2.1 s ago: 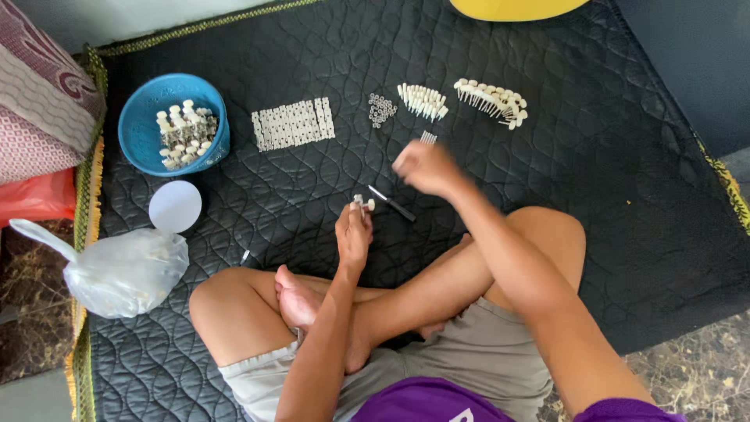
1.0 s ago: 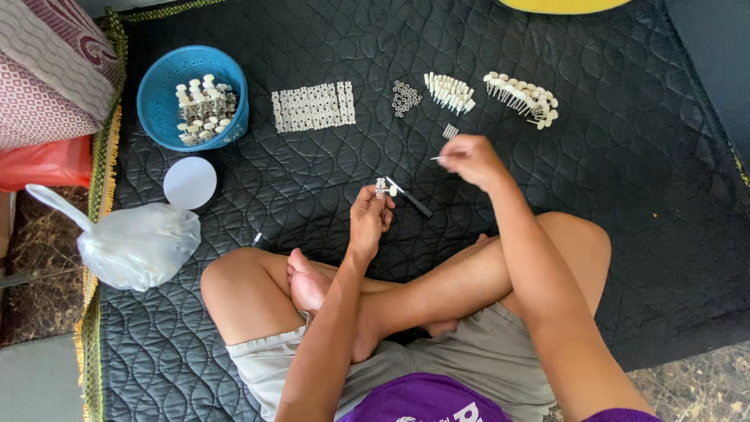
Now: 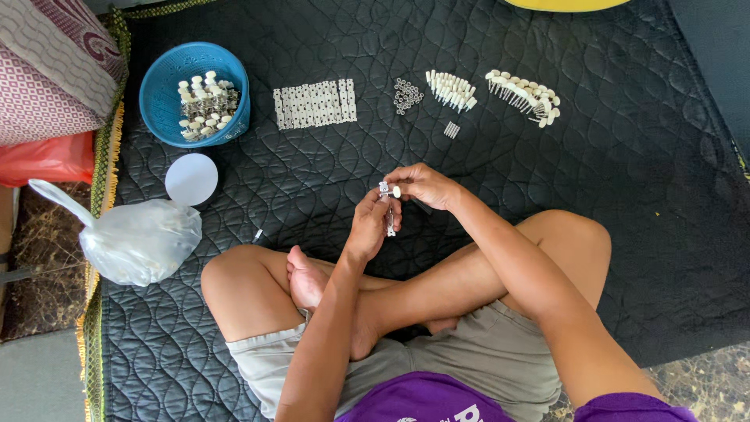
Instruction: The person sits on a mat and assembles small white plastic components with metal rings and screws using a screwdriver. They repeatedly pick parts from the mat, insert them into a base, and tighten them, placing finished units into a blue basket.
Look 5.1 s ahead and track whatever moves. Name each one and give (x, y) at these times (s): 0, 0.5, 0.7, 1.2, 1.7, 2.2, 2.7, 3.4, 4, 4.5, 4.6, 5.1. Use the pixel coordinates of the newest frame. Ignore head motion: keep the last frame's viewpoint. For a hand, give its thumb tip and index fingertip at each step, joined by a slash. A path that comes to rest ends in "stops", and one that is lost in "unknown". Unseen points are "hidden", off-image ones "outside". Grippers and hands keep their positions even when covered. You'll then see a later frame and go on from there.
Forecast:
metal tuner base plate with white knob: (388, 204) (385, 201) (380, 191) (381, 182) (376, 183) (386, 183) (386, 187) (387, 190) (376, 185) stops
black-handled screwdriver: (418, 203) (418, 203) (418, 203) (418, 203) (418, 203) hidden hidden hidden (408, 170) (400, 184) stops
small metal gear ring: hidden hidden hidden (405, 115) (407, 118) (391, 179) (387, 182) (386, 185) hidden hidden hidden hidden
left hand: (386, 197)/(392, 189) (384, 199)/(392, 189) (378, 194)/(392, 189) (379, 189)/(389, 178) (373, 189)/(379, 177) (381, 189)/(387, 178) (381, 193)/(388, 181) (383, 194)/(394, 186) (370, 190)/(372, 179) (368, 189)/(367, 178) stops
right hand: (387, 189)/(381, 182) (389, 179)/(380, 171) (413, 134)/(409, 129) (404, 115)/(410, 113) (410, 120)/(411, 120) (396, 180)/(395, 176) (391, 183)/(388, 180) (392, 183)/(387, 179) (411, 177)/(403, 165) (404, 187)/(396, 182) stops

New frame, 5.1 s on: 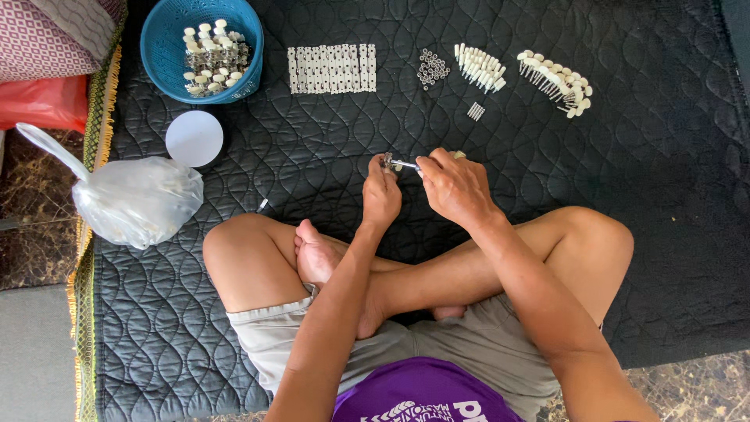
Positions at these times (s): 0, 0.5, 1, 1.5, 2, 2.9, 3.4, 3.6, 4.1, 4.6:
left hand: (383, 169)/(380, 154) (382, 171)/(368, 149) (378, 171)/(360, 148) (379, 171)/(361, 149) (379, 171)/(360, 148) (380, 170)/(361, 148) (379, 171)/(360, 148) (379, 172)/(360, 147) (380, 171)/(364, 147) (382, 171)/(369, 147)
right hand: (427, 173)/(420, 167) (424, 178)/(419, 171) (416, 184)/(421, 165) (424, 172)/(419, 173) (417, 181)/(421, 166) (410, 182)/(419, 163) (419, 170)/(419, 167) (413, 179)/(417, 164) (414, 174)/(415, 172) (411, 176)/(410, 178)

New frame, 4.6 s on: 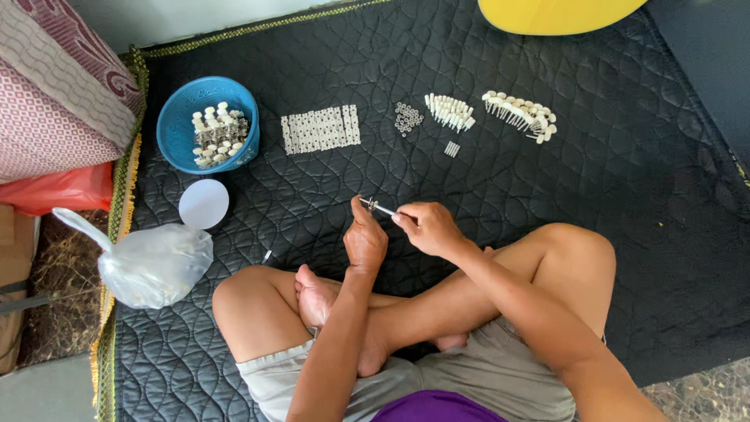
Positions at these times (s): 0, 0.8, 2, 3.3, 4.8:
metal tuner base plate with white knob: (370, 205) (372, 203) (378, 208) (388, 199) (383, 211)
black-handled screwdriver: (400, 217) (402, 216) (433, 209) stops
tuning peg with white knob: hidden hidden (533, 140) (490, 129) (391, 221)
left hand: (370, 215)/(356, 195) (372, 212)/(361, 193) (379, 211)/(382, 199) (389, 208)/(395, 197) (378, 220)/(392, 216)
right hand: (396, 217)/(396, 219) (396, 220)/(393, 212) (546, 134)/(541, 129) (495, 135)/(494, 125) (397, 221)/(384, 223)

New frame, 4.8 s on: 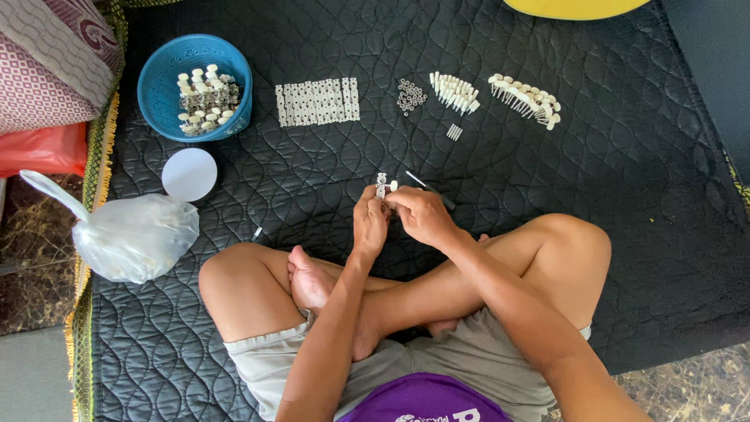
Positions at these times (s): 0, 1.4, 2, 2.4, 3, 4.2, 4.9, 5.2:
metal tuner base plate with white knob: (381, 190) (380, 191) (382, 191) (378, 196) (374, 194) (387, 187) (399, 190) (393, 186)
left hand: (375, 199)/(390, 196) (373, 197)/(386, 181) (371, 202)/(382, 188) (370, 200)/(386, 194) (364, 203)/(374, 190) (388, 200)/(393, 179) (394, 201)/(397, 186) (389, 198)/(392, 185)
right hand: (396, 202)/(382, 202) (392, 199)/(382, 197) (393, 204)/(381, 204) (392, 205)/(380, 208) (392, 212)/(381, 200) (396, 194)/(393, 191) (404, 192)/(405, 208) (400, 193)/(400, 202)

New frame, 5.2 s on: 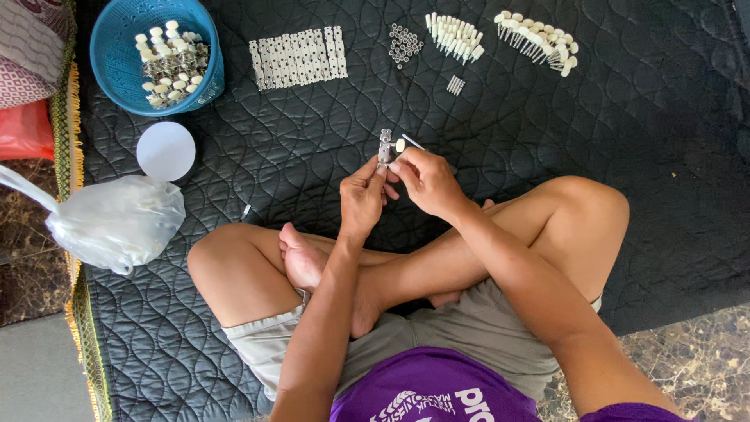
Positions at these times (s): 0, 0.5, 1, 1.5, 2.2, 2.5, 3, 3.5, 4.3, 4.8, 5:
small metal pin: hidden hidden hidden hidden (460, 96) (460, 97) (404, 150) (396, 150) stops
right hand: (393, 162)/(394, 171) (396, 164)/(399, 153) (394, 165)/(397, 179) (405, 155)/(410, 161) (459, 99)/(467, 80) (461, 99)/(467, 92) (403, 150)/(400, 143) (391, 157)/(387, 155) stops

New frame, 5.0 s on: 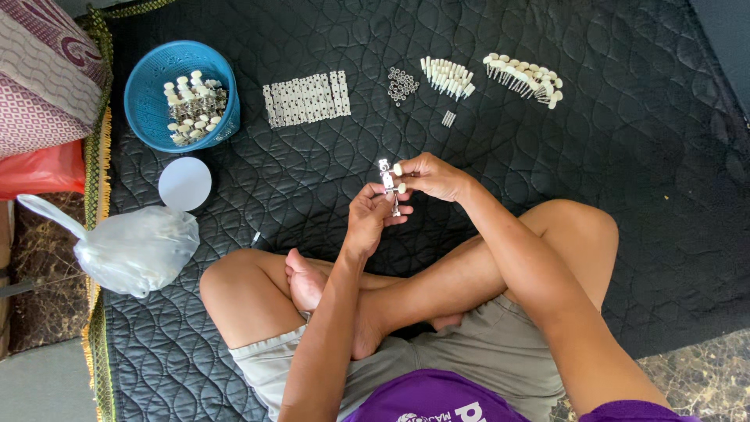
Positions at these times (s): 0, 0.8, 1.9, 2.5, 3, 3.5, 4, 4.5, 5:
tuning peg with white knob: (400, 188) (398, 191) (399, 191) (394, 183) (391, 179) (386, 178) (391, 179) stops
small metal gear ring: hidden hidden hidden (398, 104) (398, 106) (399, 112) (404, 160) (405, 161) (386, 182)
right hand: (391, 187)/(387, 186) (392, 184)/(394, 187) (389, 185)/(389, 175) (423, 126)/(416, 123) (399, 109)/(403, 106) (402, 111)/(407, 110) (408, 159)/(411, 155) (409, 161)/(405, 155) (394, 182)/(387, 180)

